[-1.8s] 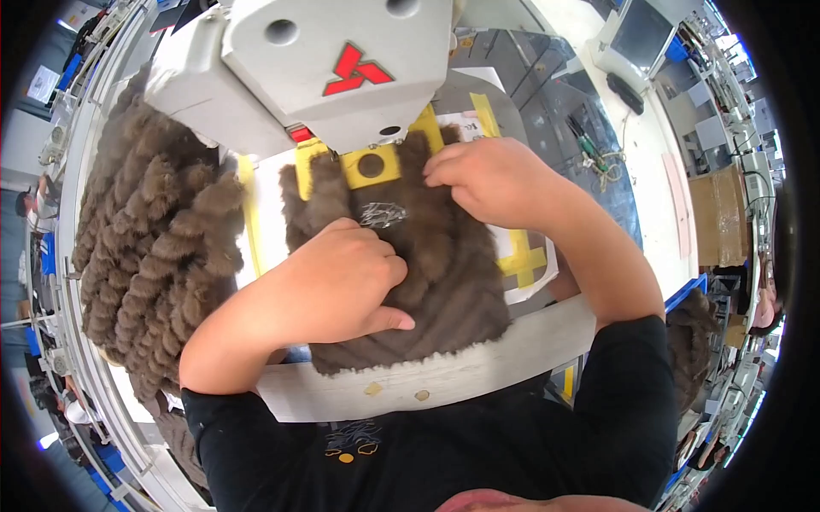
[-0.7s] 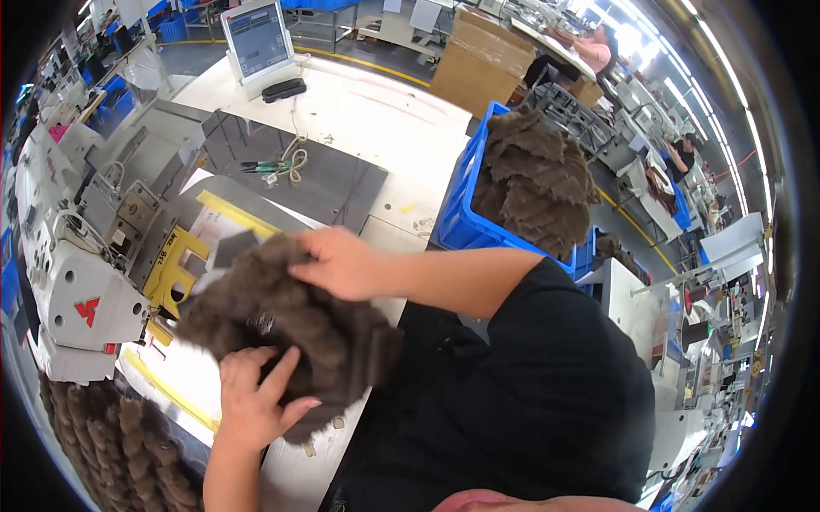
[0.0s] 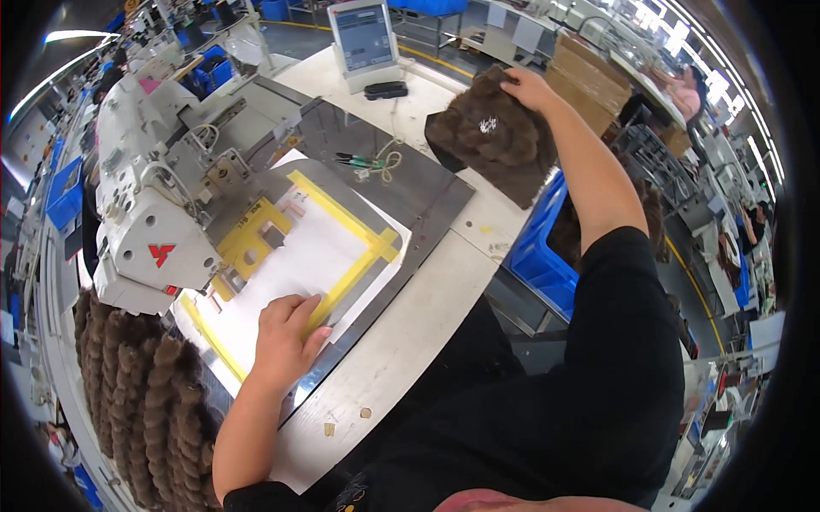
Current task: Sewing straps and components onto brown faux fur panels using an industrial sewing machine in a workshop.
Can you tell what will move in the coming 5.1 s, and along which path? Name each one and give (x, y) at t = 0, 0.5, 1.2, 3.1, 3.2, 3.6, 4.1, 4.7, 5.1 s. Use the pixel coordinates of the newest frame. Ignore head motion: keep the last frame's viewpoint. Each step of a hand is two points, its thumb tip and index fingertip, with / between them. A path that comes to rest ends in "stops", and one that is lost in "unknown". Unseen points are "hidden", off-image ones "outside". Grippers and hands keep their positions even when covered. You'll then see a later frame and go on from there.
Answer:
brown fur panel with black straps: hidden outside outside outside outside outside (299, 395) (305, 383) (343, 399)
left hand: (327, 331)/(316, 300) (339, 323)/(324, 297) outside outside outside outside (246, 410)/(225, 384) (198, 428)/(230, 372) (269, 461)/(237, 403)
right hand: (498, 88)/(497, 81) (382, 173)/(376, 157) (351, 223)/(346, 219) (345, 258)/(342, 252) (340, 261)/(338, 256) (342, 317)/(316, 296) (351, 368)/(320, 363) (371, 323)/(332, 315) (440, 331)/(374, 277)

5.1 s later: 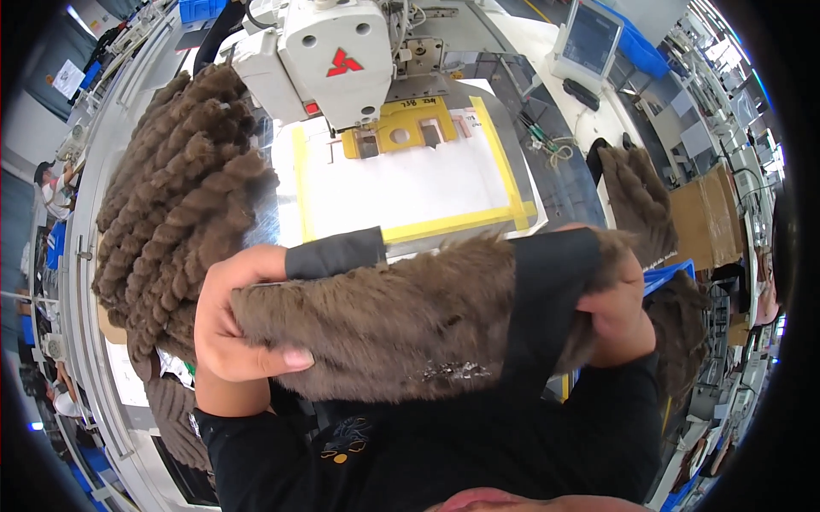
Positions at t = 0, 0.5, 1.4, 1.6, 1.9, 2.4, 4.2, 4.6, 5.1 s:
brown fur panel with black straps: (416, 320) (426, 293) (425, 257) (422, 239) (416, 227) (424, 238) (407, 187) (377, 187) (393, 194)
left hand: (320, 340)/(333, 257) (377, 231)/(385, 210) (320, 147)/(315, 155) (306, 124)/(303, 126) (331, 183)/(318, 173) (347, 216)/(340, 193) (335, 181)/(337, 174) (341, 174)/(336, 163) (333, 174)/(333, 170)
right hand: (571, 315)/(558, 234) (453, 221)/(439, 196) (462, 118)/(480, 124) (461, 92)/(465, 98) (481, 158)/(481, 146) (476, 193)/(480, 178) (471, 153)/(465, 138) stops

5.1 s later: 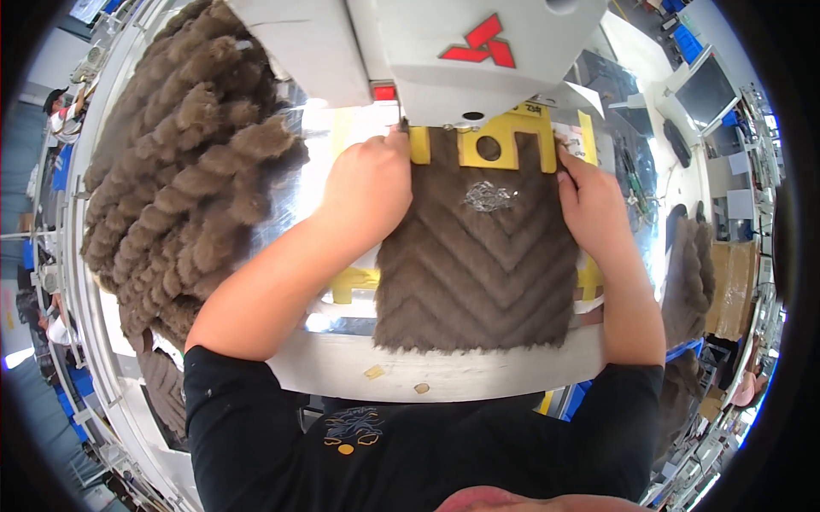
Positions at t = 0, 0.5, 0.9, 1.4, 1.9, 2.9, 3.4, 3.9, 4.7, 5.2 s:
twisted brown fur strap: (208, 179) (169, 204) (158, 178) (502, 310) (493, 350) (530, 399) (535, 362) (458, 295) (449, 283) (449, 270)
left hand: (389, 157)/(390, 149) (262, 158)/(259, 142) (172, 171)/(147, 148) (521, 312)/(506, 233) (469, 365)/(466, 284) (498, 342)/(515, 334) (532, 318)/(531, 305) (452, 213)/(479, 196) (424, 197)/(452, 159) (433, 190)/(438, 172)
right hand: (565, 175)/(560, 150) (564, 169)/(562, 145) (557, 173)/(559, 147) (504, 374)/(518, 305) (504, 367)/(504, 342) (523, 363)/(540, 330) (549, 286)/(558, 272) (462, 146)/(472, 146) (454, 134)/(458, 97) (458, 142)/(455, 107)

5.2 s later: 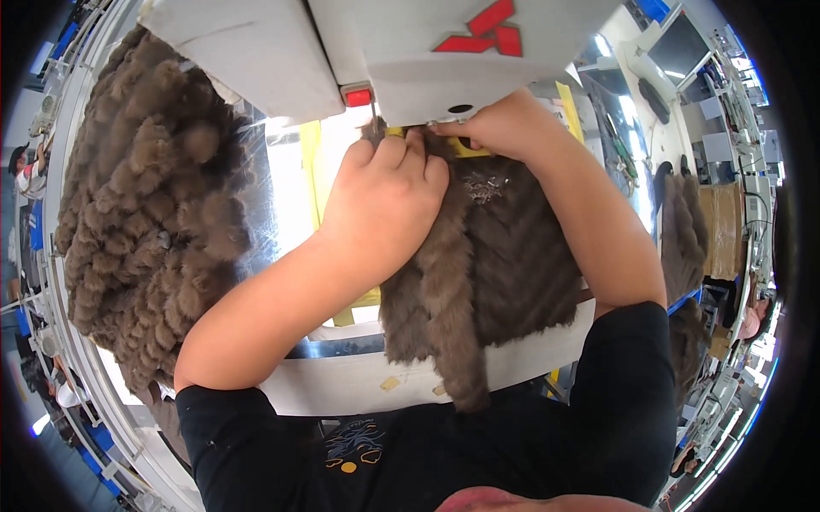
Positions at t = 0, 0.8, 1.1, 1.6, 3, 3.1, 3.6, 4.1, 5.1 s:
twisted brown fur strap: (448, 275) (450, 272) (449, 272) (449, 269) (462, 268) (466, 270) (469, 271) (465, 265) (446, 259)
left hand: (416, 190)/(418, 169) (412, 182)/(416, 167) (409, 182)/(413, 167) (411, 185)/(420, 157) (430, 207)/(450, 166) (436, 218)/(456, 175) (438, 220)/(461, 181) (419, 219)/(460, 162) (387, 214)/(435, 141)
right hand: (435, 134)/(425, 96) (439, 112)/(444, 94) (460, 120)/(453, 105) (467, 168)/(450, 157) (479, 153)/(454, 146) (480, 150)/(453, 144) (485, 144)/(459, 139) (480, 126)/(457, 125) (456, 100)/(433, 92)

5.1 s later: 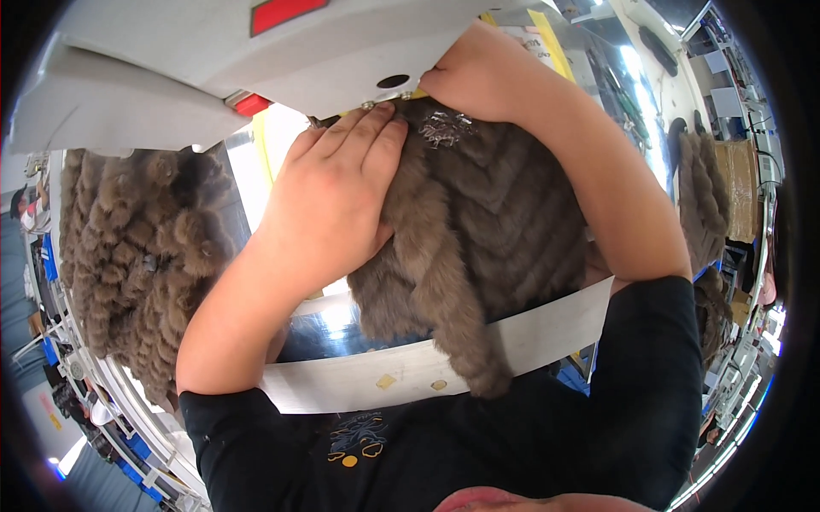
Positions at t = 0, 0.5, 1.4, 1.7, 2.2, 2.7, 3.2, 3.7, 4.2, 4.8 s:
twisted brown fur strap: (429, 250) (418, 255) (429, 257) (429, 263) (435, 263) (432, 274) (348, 332) (290, 363) (355, 346) (371, 336)
left hand: (360, 207)/(399, 120) (355, 194)/(357, 109) (358, 211)/(368, 129) (359, 230)/(371, 144) (378, 231)/(386, 150) (372, 248)/(389, 160) (368, 327)/(354, 311) (303, 397)/(274, 398) (323, 385)/(311, 327) (390, 380)/(375, 342)
right hand: (419, 69)/(395, 64) (437, 127)/(394, 122) (444, 139)/(407, 139) (449, 157)/(413, 157) (462, 158)/(429, 157) (449, 156)/(416, 154) (428, 127)/(407, 126) (331, 356)/(353, 350) (346, 375)/(356, 379) (398, 435)/(433, 421)

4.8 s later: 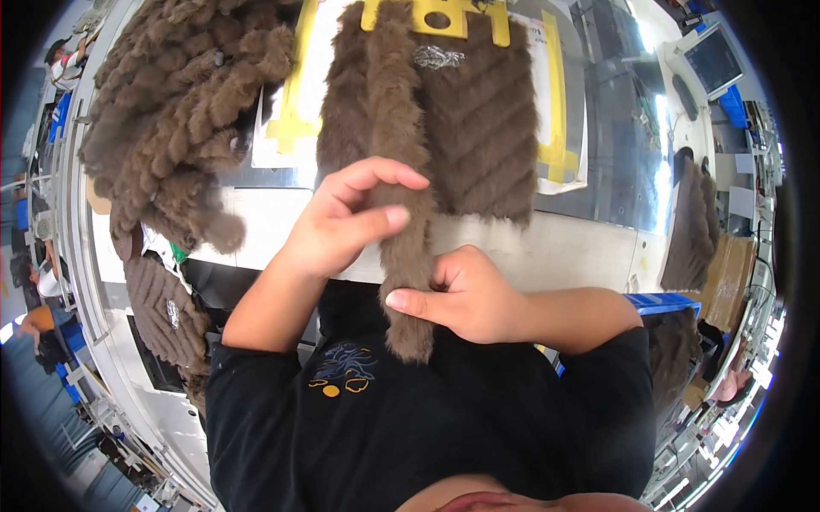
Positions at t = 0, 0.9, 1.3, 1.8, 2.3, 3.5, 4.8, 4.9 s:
twisted brown fur strap: (402, 179) (390, 176) (391, 153) (434, 145) (438, 130) (452, 130) stops
left hand: (413, 217)/(413, 171) (408, 303)/(424, 207) (432, 295)/(467, 241) (441, 244)/(437, 210) (476, 220)/(469, 195) (459, 64)/(480, 44) (452, 52)/(468, 45) (454, 53)/(469, 46)
right hand: (391, 299)/(424, 311) (410, 322)/(445, 325) (449, 309)/(469, 301) (485, 279)/(514, 210) (511, 221)/(542, 185) (477, 35)/(483, 12) (512, 40)/(502, 28) (518, 53)/(495, 39)

